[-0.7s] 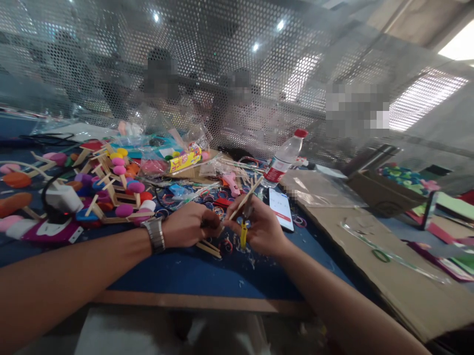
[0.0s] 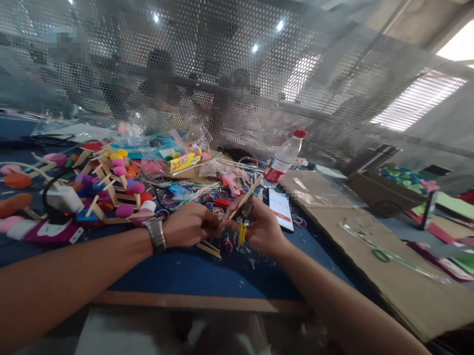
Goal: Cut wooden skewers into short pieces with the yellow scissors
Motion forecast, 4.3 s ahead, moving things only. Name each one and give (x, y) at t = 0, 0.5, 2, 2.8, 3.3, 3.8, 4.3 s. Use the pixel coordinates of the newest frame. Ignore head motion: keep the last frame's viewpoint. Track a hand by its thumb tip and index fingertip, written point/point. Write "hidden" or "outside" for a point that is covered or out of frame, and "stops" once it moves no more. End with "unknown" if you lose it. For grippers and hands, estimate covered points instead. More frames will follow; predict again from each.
yellow-handled scissors: (246, 216) (250, 209) (277, 236) (269, 219) (270, 226) (275, 230) (262, 239)
long wooden skewer: (243, 201) (238, 202) (220, 182) (230, 193) (238, 199) stops
left hand: (219, 234)/(215, 237) (218, 230)/(217, 234) (218, 220)/(218, 224) (219, 229)/(217, 230) (218, 231)/(218, 233) stops
right hand: (222, 226)/(233, 211) (225, 221)/(233, 200) (270, 251)/(255, 231) (261, 224)/(255, 212) (266, 231)/(256, 220) (272, 244)/(257, 224) (259, 255)/(254, 237)

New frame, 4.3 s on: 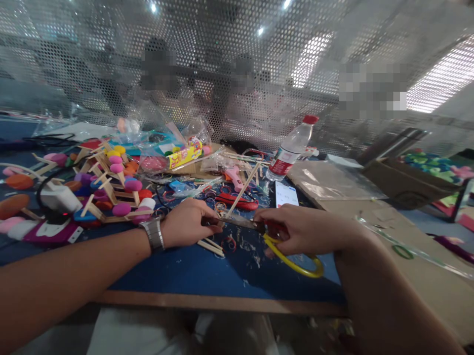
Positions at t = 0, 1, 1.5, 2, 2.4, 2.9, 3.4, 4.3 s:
yellow-handled scissors: (267, 236) (263, 234) (262, 232) (260, 225) (250, 217) (243, 212) (241, 214) (245, 206)
long wooden skewer: (241, 193) (242, 195) (243, 194) (247, 180) (244, 170) (241, 162) (230, 166) (229, 184)
left hand: (218, 228)/(219, 230) (219, 229)/(217, 231) (219, 229)/(218, 231) (221, 220)/(217, 219) (213, 196)/(203, 198) (211, 196)/(201, 202) (224, 206)/(208, 196) (214, 189)/(211, 171)
right hand: (263, 253)/(258, 234) (259, 247)/(251, 231) (261, 243)/(252, 230) (255, 239)/(249, 224) (240, 229)/(242, 218) (231, 224)/(236, 213) (230, 227)/(234, 216) (237, 215)/(237, 206)

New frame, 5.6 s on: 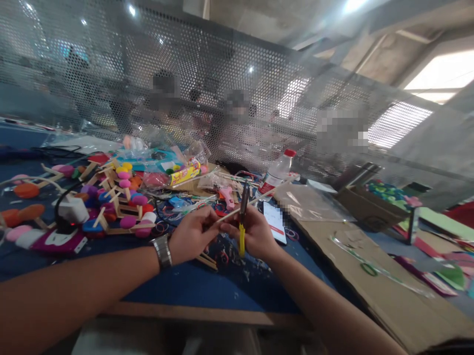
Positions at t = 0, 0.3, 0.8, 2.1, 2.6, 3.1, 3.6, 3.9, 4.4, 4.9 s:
yellow-handled scissors: (242, 220) (245, 219) (244, 221) (230, 229) (230, 229) (230, 228) (271, 251) (270, 245) (252, 249) (248, 248)
long wooden skewer: (234, 213) (247, 194) (237, 198) (227, 209) (230, 208) (229, 210) (231, 209) (232, 209) (235, 211) (230, 211)
right hand: (219, 231)/(235, 222) (221, 228)/(236, 221) (220, 228)/(235, 219) (214, 238)/(222, 227) (214, 236)/(224, 226) (214, 236)/(224, 226) (262, 267)/(257, 250) (263, 257)/(260, 243) (250, 265)/(248, 250) (245, 261)/(244, 250)

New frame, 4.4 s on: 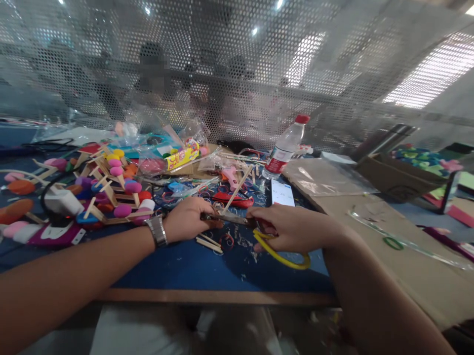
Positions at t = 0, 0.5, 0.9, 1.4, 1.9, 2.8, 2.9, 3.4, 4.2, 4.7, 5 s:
yellow-handled scissors: (257, 230) (252, 228) (251, 230) (251, 229) (252, 229) (252, 228) (252, 227) (256, 216) (256, 214) (251, 210) (248, 209)
long wooden skewer: (236, 191) (231, 192) (240, 193) (239, 192) (239, 195) (240, 191) (240, 189) (243, 177) (242, 178) (243, 174) (243, 173)
left hand: (221, 225)/(217, 227) (219, 226)/(216, 229) (221, 226)/(215, 231) (221, 227)/(216, 230) (220, 228)/(218, 228) (221, 226)/(217, 229) (220, 226)/(215, 228) (224, 213)/(218, 219) (226, 214)/(216, 219) (222, 203)/(216, 210) (219, 197)/(213, 203)
right hand: (254, 246)/(252, 230) (249, 242)/(248, 231) (246, 242)/(249, 232) (257, 235)/(247, 230) (255, 236)/(248, 229) (257, 231)/(247, 228) (256, 230)/(248, 228) (244, 224)/(238, 220) (244, 224)/(245, 223) (242, 219)/(245, 219) (240, 218)/(240, 216)

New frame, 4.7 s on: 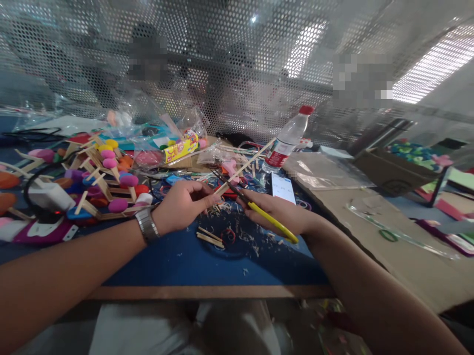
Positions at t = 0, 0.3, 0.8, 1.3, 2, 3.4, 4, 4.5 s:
yellow-handled scissors: (252, 204) (249, 203) (234, 190) (236, 195) (237, 200) (233, 206) stops
long wooden skewer: (245, 167) (245, 166) (233, 155) (236, 161) (233, 169) (240, 167) (242, 170) (244, 168)
left hand: (223, 197)/(215, 204) (219, 191)/(213, 197) (207, 176)/(203, 183) (211, 180)/(206, 185) (212, 181)/(208, 184) (210, 187)/(220, 189) (211, 187)/(222, 190) (213, 187)/(221, 193)
right hand: (243, 213)/(245, 213) (240, 213)/(241, 210) (225, 205)/(229, 200) (227, 208)/(231, 203) (228, 214)/(231, 207) (227, 215)/(230, 209) (226, 213)/(226, 207) (232, 216)/(231, 209)

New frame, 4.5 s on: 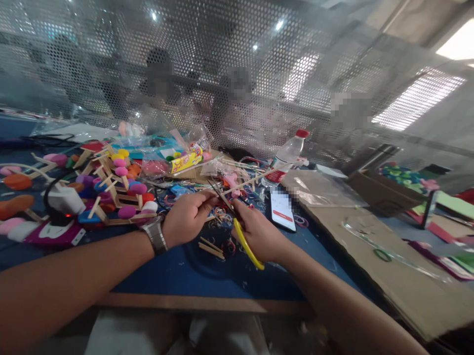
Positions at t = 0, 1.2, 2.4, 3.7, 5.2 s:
long wooden skewer: (248, 182) (253, 180) (254, 180) (248, 180) (255, 170)
right hand: (235, 228)/(234, 221) (233, 229)/(231, 220) (236, 232)/(233, 221) (235, 229)/(231, 219) (227, 222)/(222, 202)

